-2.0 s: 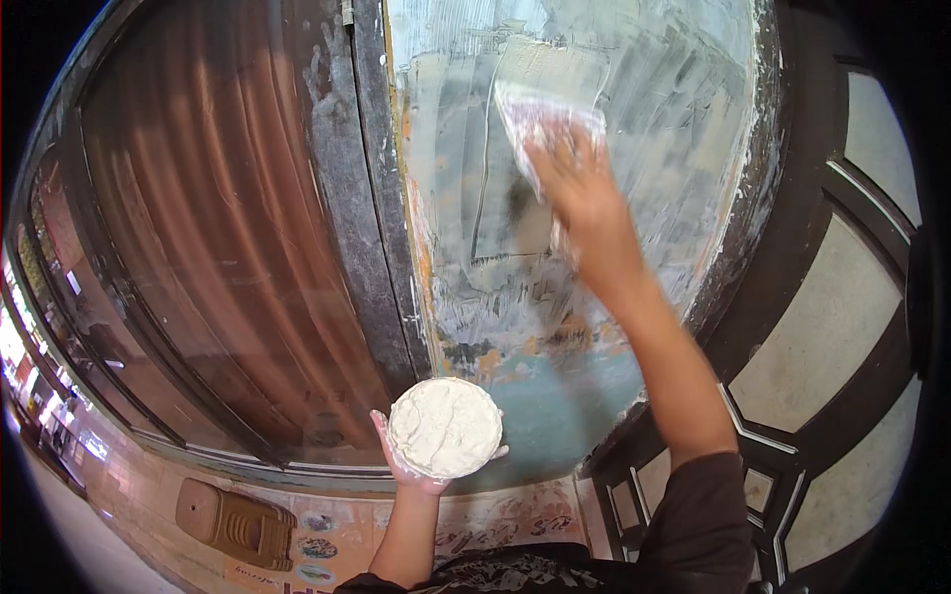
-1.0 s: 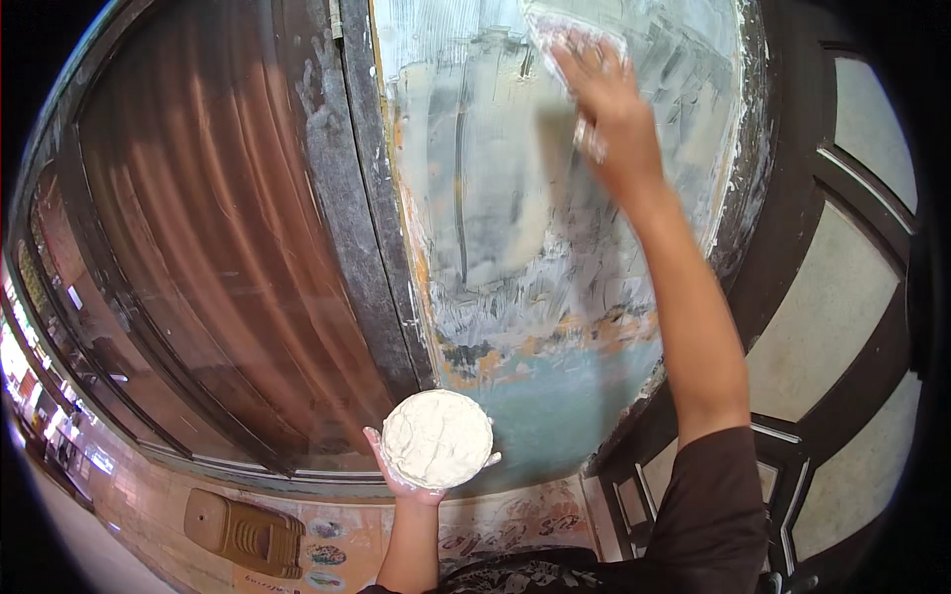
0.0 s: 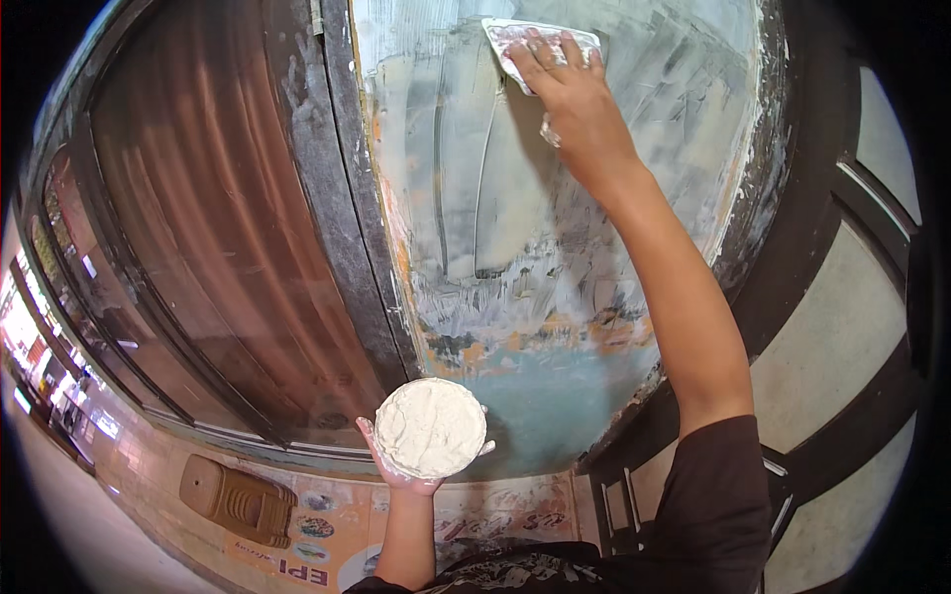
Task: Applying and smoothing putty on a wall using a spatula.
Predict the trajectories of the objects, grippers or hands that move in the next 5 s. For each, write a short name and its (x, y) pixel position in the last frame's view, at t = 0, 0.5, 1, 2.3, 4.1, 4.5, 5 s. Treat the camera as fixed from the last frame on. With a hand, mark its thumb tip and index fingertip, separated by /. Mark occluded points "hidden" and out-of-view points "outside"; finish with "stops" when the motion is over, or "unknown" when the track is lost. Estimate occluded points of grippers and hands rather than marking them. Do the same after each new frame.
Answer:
round tub of white putty: (429, 429) (409, 431) (412, 427) (424, 425) (537, 443) (551, 446) (540, 445)
red putty spatula: (541, 52) (498, 314) (508, 231) (501, 253) (581, 335) (582, 342) (564, 154)
left hand: (359, 421)/(424, 385) (336, 430)/(395, 388) (342, 422)/(403, 382) (353, 411)/(418, 380) (457, 425)/(528, 394) (473, 427)/(545, 393) (460, 429)/(538, 393)
right hand: (549, 106)/(513, 59) (503, 344)/(475, 315) (512, 274)/(488, 238) (522, 289)/(480, 248) (603, 348)/(587, 316) (600, 349)/(586, 322) (577, 203)/(569, 154)

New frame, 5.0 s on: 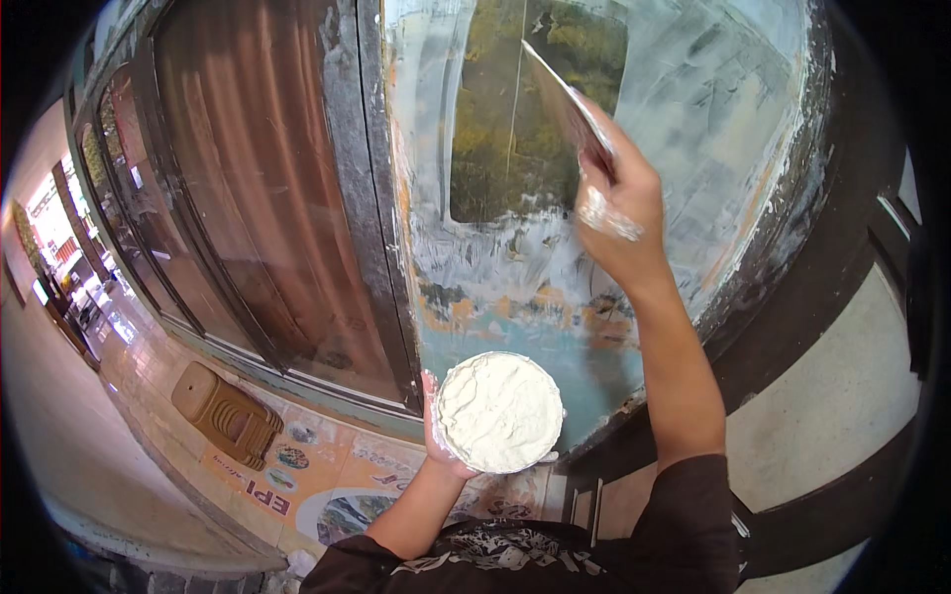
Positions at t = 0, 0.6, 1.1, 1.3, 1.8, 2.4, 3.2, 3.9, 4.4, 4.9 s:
round tub of white putty: (499, 413) (458, 405) (428, 399) (420, 408) (418, 403) (421, 394) (420, 397) (390, 389) stops
red putty spatula: (569, 110) (530, 89) (505, 250) (509, 215) (561, 104) (571, 77) (595, 94) (491, 180) (486, 251) (577, 90)
right hand: (578, 162)/(575, 110) (510, 129)/(502, 93) (490, 276)/(485, 245) (508, 261)/(495, 216) (556, 150)/(535, 106) (573, 148)/(551, 90) (580, 155)/(567, 100) (500, 227)/(477, 181) (483, 284)/(468, 248) (570, 140)/(548, 91)

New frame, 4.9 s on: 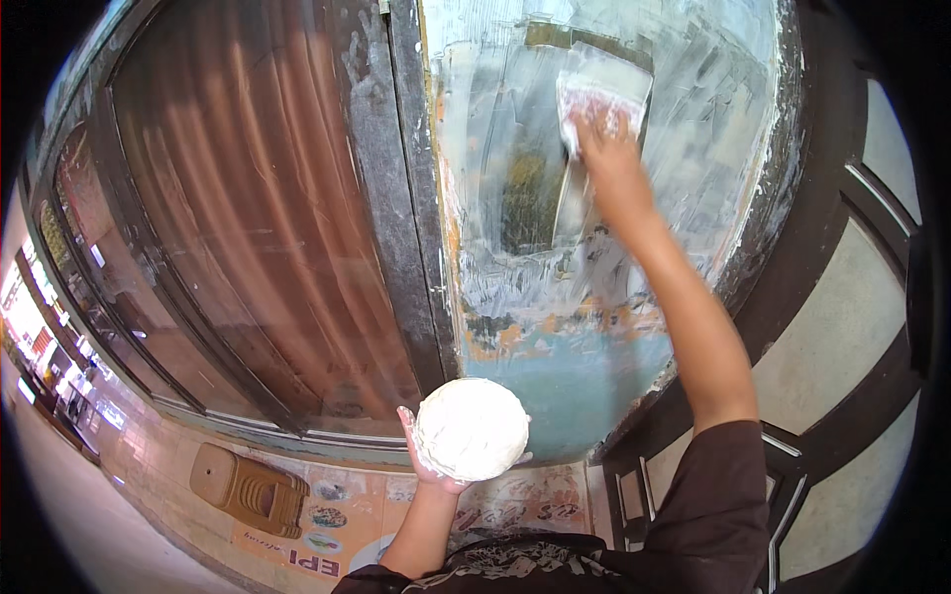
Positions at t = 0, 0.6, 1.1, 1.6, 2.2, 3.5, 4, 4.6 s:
round tub of white putty: (471, 431) (477, 424) (477, 410) (484, 400) (478, 436) hidden (499, 408) (504, 423)
red putty spatula: (599, 116) (569, 62) (568, 79) (557, 141) (528, 268) (624, 36) (622, 95) (591, 231)
left hand: (398, 409)/(471, 384) (405, 405)/(474, 377) (411, 390)/(474, 368) (422, 376)/(488, 357) (412, 416)/(485, 391) unknown
right hand: (595, 162)/(574, 119) (583, 121)/(548, 66) (566, 115)/(540, 73) (547, 183)/(532, 144) (527, 302)/(510, 268) (620, 67)/(600, 24) (618, 139)/(603, 93) (587, 263)/(577, 226)

